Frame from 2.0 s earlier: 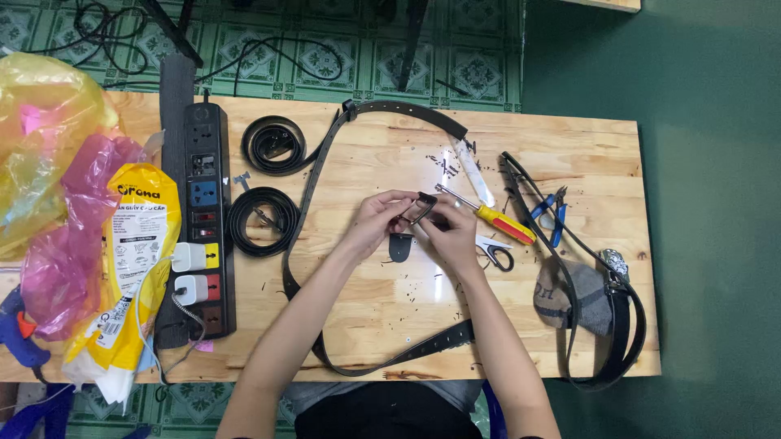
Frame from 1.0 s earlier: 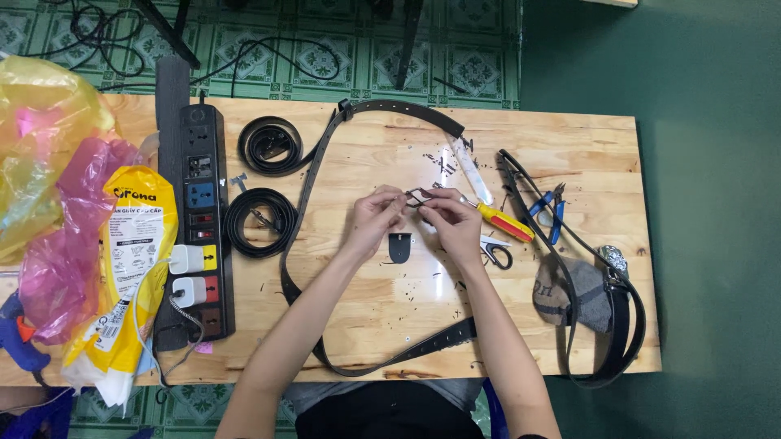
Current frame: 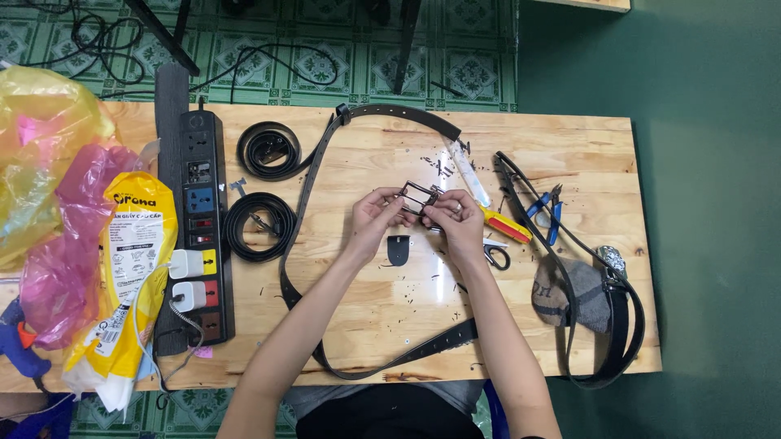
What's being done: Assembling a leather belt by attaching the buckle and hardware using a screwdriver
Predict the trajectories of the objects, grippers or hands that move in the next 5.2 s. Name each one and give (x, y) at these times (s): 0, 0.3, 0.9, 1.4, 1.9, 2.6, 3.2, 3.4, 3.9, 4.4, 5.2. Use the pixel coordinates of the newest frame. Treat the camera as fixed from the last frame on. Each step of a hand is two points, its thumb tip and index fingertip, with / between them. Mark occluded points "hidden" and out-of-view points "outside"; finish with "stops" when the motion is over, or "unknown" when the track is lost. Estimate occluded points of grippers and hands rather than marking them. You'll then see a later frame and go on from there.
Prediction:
metal belt buckle: (419, 199) (419, 200) (421, 200) (421, 198) (418, 202) (400, 234) (329, 268) (358, 231) (402, 192) (390, 195) (391, 192)
small black leather tab: (398, 250) (398, 250) (398, 250) (398, 250) (398, 250) (398, 250) (395, 234) (425, 207) (439, 208) (429, 199) (443, 206)
left hand: (402, 201)/(406, 191) (401, 198)/(405, 194) (404, 201)/(408, 198) (405, 203)/(408, 200) (402, 198)/(405, 195) (388, 236)/(390, 225) (338, 288)/(329, 273) (369, 246)/(361, 231) (407, 207)/(405, 195) stops
right hand: (427, 209)/(440, 199) (427, 210)/(441, 198) (433, 207)/(446, 190) (438, 202)/(446, 190) (431, 208)/(439, 191) (426, 245)/(435, 216) (399, 244)/(402, 236) (427, 217)/(428, 209) (449, 200)/(457, 197) (435, 210)/(449, 214) (457, 208)/(458, 208)

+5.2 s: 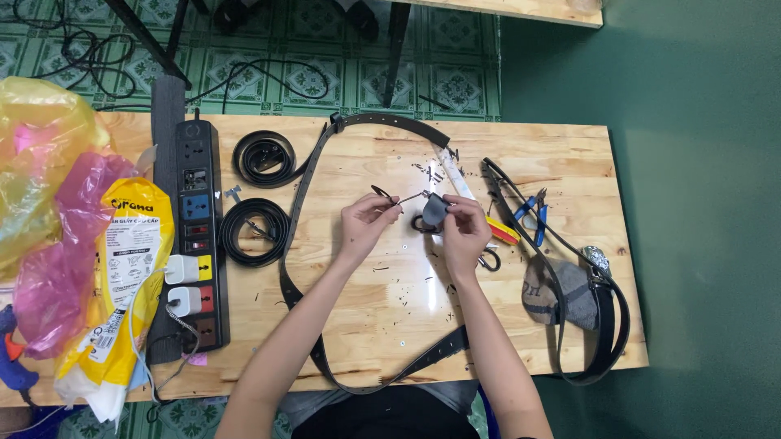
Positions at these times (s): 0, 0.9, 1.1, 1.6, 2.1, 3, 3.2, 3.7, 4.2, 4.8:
metal belt buckle: (384, 196) (386, 196) (388, 205) (389, 208) (392, 209) (393, 204) (399, 193) (415, 201) (412, 203) (410, 212)
small black leather tab: (434, 211) (447, 212) (449, 209) (424, 216) (413, 219) (407, 210) (403, 204) (413, 221) (408, 219) (402, 219)
left hand: (401, 209)/(398, 200) (404, 211)/(401, 202) (408, 217)/(408, 211) (398, 213)/(408, 216) (402, 216)/(409, 218) (403, 219)/(403, 215) (400, 211)/(400, 198) (402, 213)/(403, 202) (393, 206)/(391, 198) (398, 208)/(389, 202)
right hand: (448, 210)/(449, 210) (458, 204)/(459, 198) (450, 204)/(460, 195) (432, 214)/(436, 199) (409, 230)/(419, 202) (402, 230)/(413, 206) (399, 237)/(407, 207) (409, 221)/(410, 214) (407, 224)/(416, 214) (397, 225)/(400, 211)

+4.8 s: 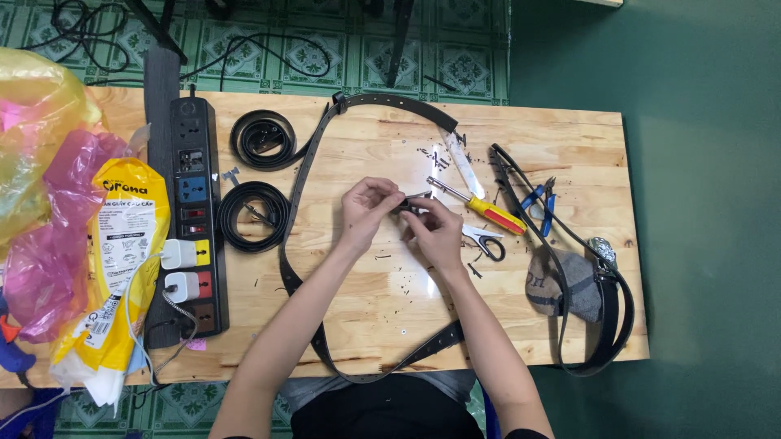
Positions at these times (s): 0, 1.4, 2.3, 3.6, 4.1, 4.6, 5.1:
metal belt buckle: (416, 199) (427, 206) (423, 198) (413, 205) (421, 188) (403, 204) (402, 205)
small black leather tab: (406, 205) (407, 203) (394, 193) (418, 213) (408, 215) (415, 209) (424, 207)
left hand: (403, 194)/(394, 189) (409, 200)/(411, 187) (409, 203)/(395, 183) (416, 211)/(411, 201) (415, 211)/(409, 184) (410, 205)/(407, 196) (408, 210)/(408, 204)
right hand: (402, 212)/(406, 198) (428, 201)/(429, 206) (429, 205)/(454, 189) (418, 209)/(423, 202) (424, 212)/(418, 218) (427, 208)/(425, 209) (418, 208)/(423, 204)

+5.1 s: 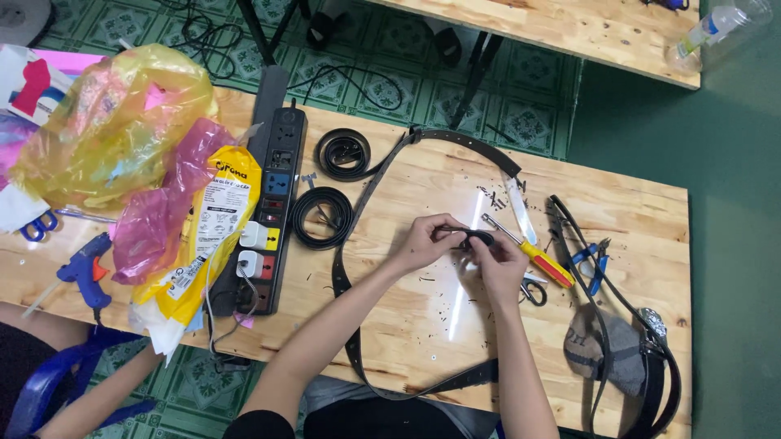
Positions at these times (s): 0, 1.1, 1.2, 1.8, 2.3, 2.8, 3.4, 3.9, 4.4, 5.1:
left hand: (464, 238)/(466, 233) (466, 243)/(468, 219) (466, 241)/(465, 217) (463, 237)/(469, 216) (461, 237)/(468, 220) (462, 239)/(469, 221) (460, 237)/(467, 219) (461, 242)/(467, 225) (464, 251)/(465, 240) (466, 257)/(470, 242)
right hand: (473, 239)/(479, 236) (474, 241)/(481, 232) (479, 240)/(485, 233) (485, 240)/(493, 225) (476, 248)/(494, 227) (477, 249)/(489, 229) (479, 247)/(496, 225) (482, 242)/(499, 230) (468, 250)/(492, 236) (467, 257)/(497, 230)

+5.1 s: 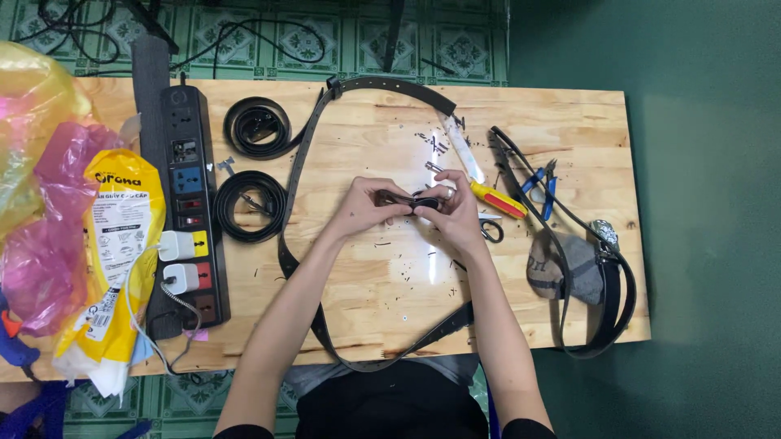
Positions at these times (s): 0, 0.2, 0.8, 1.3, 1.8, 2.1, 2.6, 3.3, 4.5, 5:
metal belt buckle: (392, 199) (392, 192) (385, 187) (385, 186) (384, 193) (375, 184) (373, 186) (366, 176) stops
small black leather tab: (425, 204) (425, 195) (413, 190) (416, 191) (414, 191) (399, 180) (399, 184) (388, 168) (397, 172) (394, 169)
yellow and red screwdriver: (483, 193) (483, 193) (483, 193) (483, 193) (483, 193) (483, 193) (483, 193) (483, 193) (490, 207) (478, 219)
left hand: (411, 214)/(412, 197) (412, 205)/(411, 183) (406, 199)/(401, 173) (407, 198)/(395, 171) (405, 200)/(403, 174) (397, 187)/(393, 167) (393, 190)/(390, 172) (384, 176)/(379, 159) (393, 179)/(388, 162) (391, 177)/(385, 160)
right hand: (413, 214)/(437, 179) (413, 202)/(437, 174) (422, 193)/(440, 178) (419, 194)/(430, 169) (439, 194)/(444, 170) (473, 180)/(480, 168) (481, 322)/(471, 302) (445, 243)/(447, 241) (498, 239)/(503, 221) (506, 231)/(498, 215)

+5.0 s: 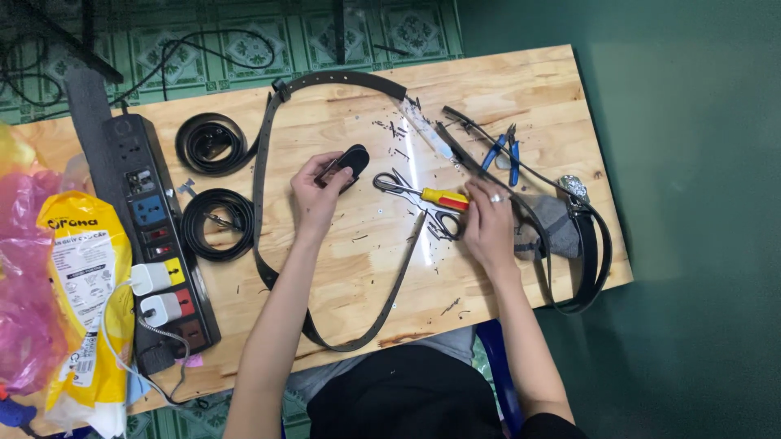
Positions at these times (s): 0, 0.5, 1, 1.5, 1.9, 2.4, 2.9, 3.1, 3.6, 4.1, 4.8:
metal belt buckle: (331, 172) (331, 173) (330, 174) (327, 176) (323, 175) (328, 175) (337, 185) (340, 184) (351, 181) (369, 193) (362, 188)
small black leather tab: (353, 161) (351, 162) (352, 162) (347, 163) (347, 163) (349, 164) (353, 167) (354, 168) (365, 167) (371, 168) (371, 193)
yellow and red screwdriver: (432, 196) (396, 206) stops
left hand: (350, 170)/(341, 153) (350, 171)/(340, 154) (350, 171)/(341, 154) (345, 173)/(334, 155) (345, 173)/(334, 155) (347, 173)/(337, 155) (352, 177)/(344, 155) (351, 177)/(345, 150) (362, 180)/(353, 152) (366, 187)/(366, 178) (371, 185)/(367, 171)
right hand: (474, 202)/(464, 188) (454, 171)/(459, 168) (455, 168)/(458, 165) (453, 172)/(449, 168) (455, 175)/(448, 167) (455, 178)/(451, 169) (410, 171)/(409, 160) (378, 169)/(383, 157) (380, 166)/(385, 157) (381, 165)/(386, 157) (378, 178)/(380, 162)

